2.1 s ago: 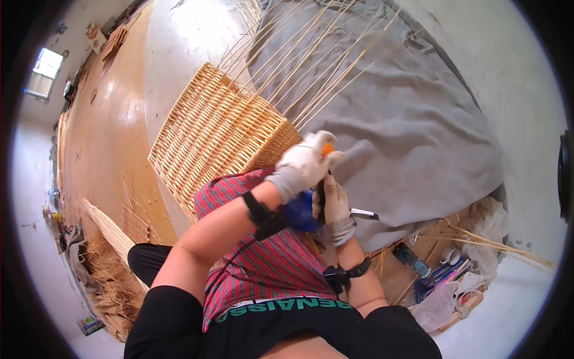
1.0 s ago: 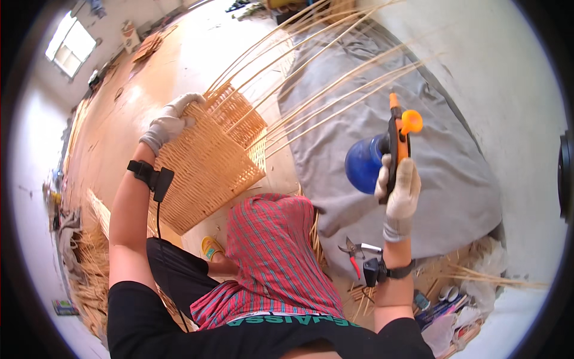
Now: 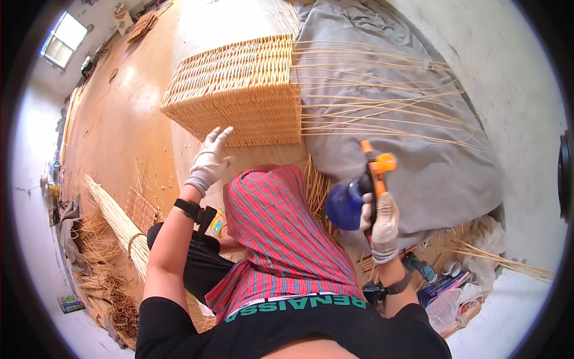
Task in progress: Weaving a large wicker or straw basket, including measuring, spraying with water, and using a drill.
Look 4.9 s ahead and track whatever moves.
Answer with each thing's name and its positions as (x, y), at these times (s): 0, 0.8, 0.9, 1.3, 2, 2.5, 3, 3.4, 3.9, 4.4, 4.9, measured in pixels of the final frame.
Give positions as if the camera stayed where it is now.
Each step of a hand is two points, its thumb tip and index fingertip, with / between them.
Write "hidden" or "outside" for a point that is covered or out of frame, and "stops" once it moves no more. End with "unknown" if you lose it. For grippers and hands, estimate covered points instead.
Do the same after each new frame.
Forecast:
woven wicker basket: (235, 90) (247, 88) (248, 90) (249, 94) (249, 93) (235, 95) (219, 99) (214, 98) (221, 98) (227, 98) (227, 97)
blue spray bottle with orange pump: (357, 196) (333, 197) (340, 199) (387, 193) (337, 168) (439, 118) (336, 179) (413, 129) (337, 174) (423, 137) (378, 161)
left hand: (229, 159)/(231, 132) (272, 112)/(289, 89) (275, 104)/(292, 88) (209, 77)/(217, 64) (201, 47)/(198, 28) (169, 66)/(167, 49) (149, 82)/(144, 67) (145, 83)/(139, 70) (152, 75)/(147, 62) (157, 76)/(152, 62) (153, 83)/(149, 68)
right hand: (388, 193)/(367, 201) (347, 182)/(338, 190) (355, 185)/(346, 194) (416, 201)/(395, 201) (373, 172)/(353, 182) (493, 182)/(457, 146) (371, 168)/(351, 180) (460, 162)/(431, 142) (361, 169)/(345, 180) (465, 164)/(434, 148) (418, 151)/(391, 160)

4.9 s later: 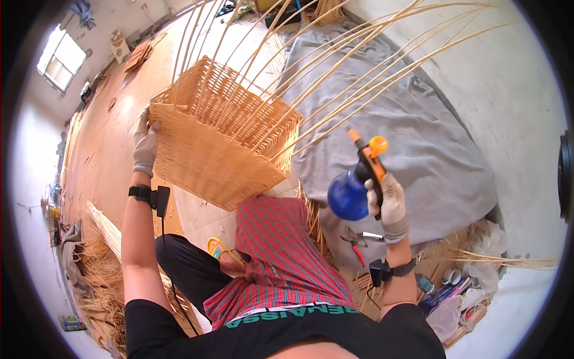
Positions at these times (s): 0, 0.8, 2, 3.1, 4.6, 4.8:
woven wicker basket: (222, 135) (226, 141) (239, 141) (203, 150) (203, 171) (214, 169)
blue spray bottle with orange pump: (356, 186) (382, 190) (366, 248) (458, 256) (437, 260) (437, 261)
left hand: (156, 122)/(151, 108) (168, 118)/(163, 104) (178, 128)/(173, 117) (142, 151)/(132, 150) (157, 183)/(141, 182) (172, 197)/(152, 197)
right hand: (391, 174)/(368, 184) (433, 219)/(398, 201) (427, 237)/(389, 232) (481, 251)/(477, 255) (443, 262)/(450, 269) (412, 256)/(411, 260)

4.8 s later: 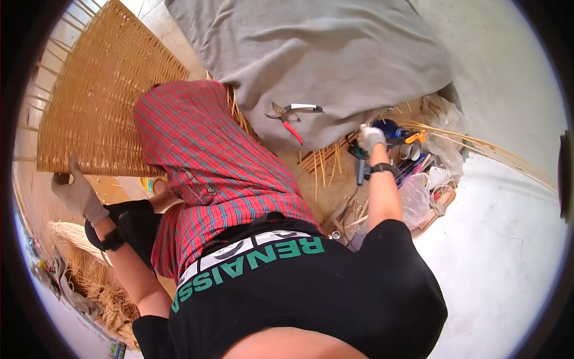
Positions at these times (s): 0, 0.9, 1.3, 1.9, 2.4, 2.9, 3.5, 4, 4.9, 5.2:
woven wicker basket: (103, 99) (104, 102) (103, 108) (105, 120) (103, 131) (107, 133) (101, 130) (108, 123) (113, 120) (111, 134)
left hand: (73, 155)/(61, 170) (89, 159)/(75, 179) (91, 162)/(75, 182) (90, 161)/(74, 177) (88, 164)/(74, 181) (87, 168)/(77, 180) (90, 165)/(83, 173) (96, 159)/(83, 168) (83, 170)/(72, 183) (80, 175)/(70, 189)
right hand: (359, 129)/(360, 133) (313, 178)/(332, 167) (314, 170)/(313, 176) (310, 141)/(306, 146) (313, 173)/(323, 171) (270, 140)/(278, 130) (376, 191)/(374, 182) (387, 213)/(384, 204) (232, 97)/(237, 97) (240, 93)/(247, 90)

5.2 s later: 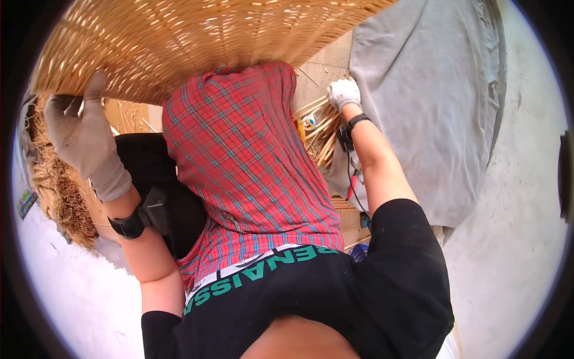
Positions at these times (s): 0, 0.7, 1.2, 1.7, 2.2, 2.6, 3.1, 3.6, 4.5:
woven wicker basket: (188, 38) (180, 54) (192, 58) (183, 48) (185, 37) (183, 38) (195, 14) outside (133, 20)
grey blanket: (426, 112) (426, 112) (426, 112) (426, 112) (415, 134) (425, 137) (438, 150) (436, 132) (436, 132)
bundle of thick wicker rods: (325, 126) (343, 111) (350, 119) (343, 119) (363, 111) stops
left hand: (100, 71)/(73, 79) (103, 69)/(78, 83) (120, 71)/(92, 73) (115, 64)/(82, 72) (121, 59)/(97, 61) (118, 56)/(94, 61) (112, 51)/(95, 53) (129, 22)/(100, 34) (100, 54)/(91, 62)
right hand: (329, 90)/(335, 92) (347, 95)/(356, 95) (336, 125)/(337, 126) (324, 151)/(327, 139) (343, 164)/(348, 161) (376, 170)/(380, 163) (388, 176)/(386, 177) (382, 220)/(381, 226) (430, 238)/(422, 233)

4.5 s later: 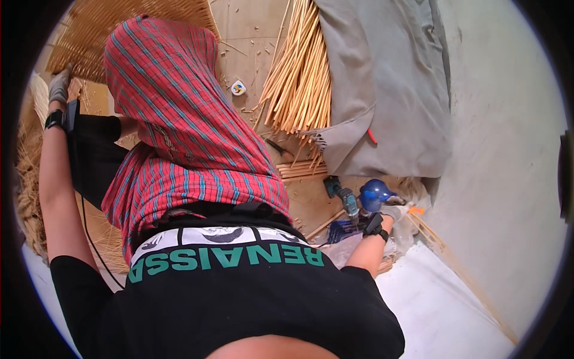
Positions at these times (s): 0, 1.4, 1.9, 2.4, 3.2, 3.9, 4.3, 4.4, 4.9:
woven wicker basket: (99, 31) (93, 42) (107, 34) (130, 26) (135, 8) stops
blue spray bottle with orange pump: (379, 197) (279, 141) (280, 112) (290, 75) (308, 9) (294, 39) (269, 75) (270, 94) outside
grey blanket: (386, 90) (386, 90) (386, 90) (386, 90) (386, 90) (386, 90) (386, 90) (386, 90) (381, 28)
right hand: (414, 201)/(403, 197) (297, 131)/(288, 145) (325, 91)/(309, 103) (327, 38)/(313, 49) outside (328, 15)/(317, 28) (308, 66)/(296, 77) (299, 87)/(285, 94) (323, 35)/(328, 31)

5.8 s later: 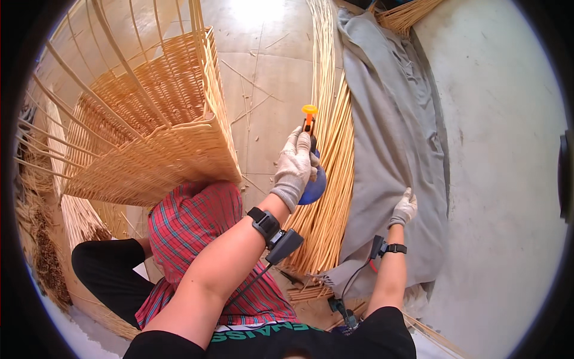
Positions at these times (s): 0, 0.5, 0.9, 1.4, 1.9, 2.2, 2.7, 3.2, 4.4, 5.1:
blue spray bottle with orange pump: (309, 171) (311, 173) (295, 205) (272, 220) (278, 246) (257, 245) (264, 246) (278, 245) (320, 324) (321, 328)
grey blanket: (395, 148) (396, 150) (389, 161) (368, 201) (365, 221) (360, 234) (360, 227) (359, 238) (375, 297) (375, 297)
left hand: (303, 132)/(307, 131) (303, 129)/(309, 128) (295, 165)/(297, 163) (281, 185)/(288, 191) (266, 203)/(283, 227) (240, 202)/(263, 218) (245, 204)/(262, 232) (268, 201)/(281, 220) (320, 259)/(326, 246) (127, 184)/(136, 165)
right hand: (409, 187)/(405, 192) (403, 185)/(401, 188) (324, 201)/(329, 187) (316, 215)/(322, 204) (332, 235)/(334, 228) (267, 265)/(266, 256) (279, 242)/(279, 233) (293, 242)/(293, 236) (312, 332)/(314, 329) (344, 334)/(342, 336)

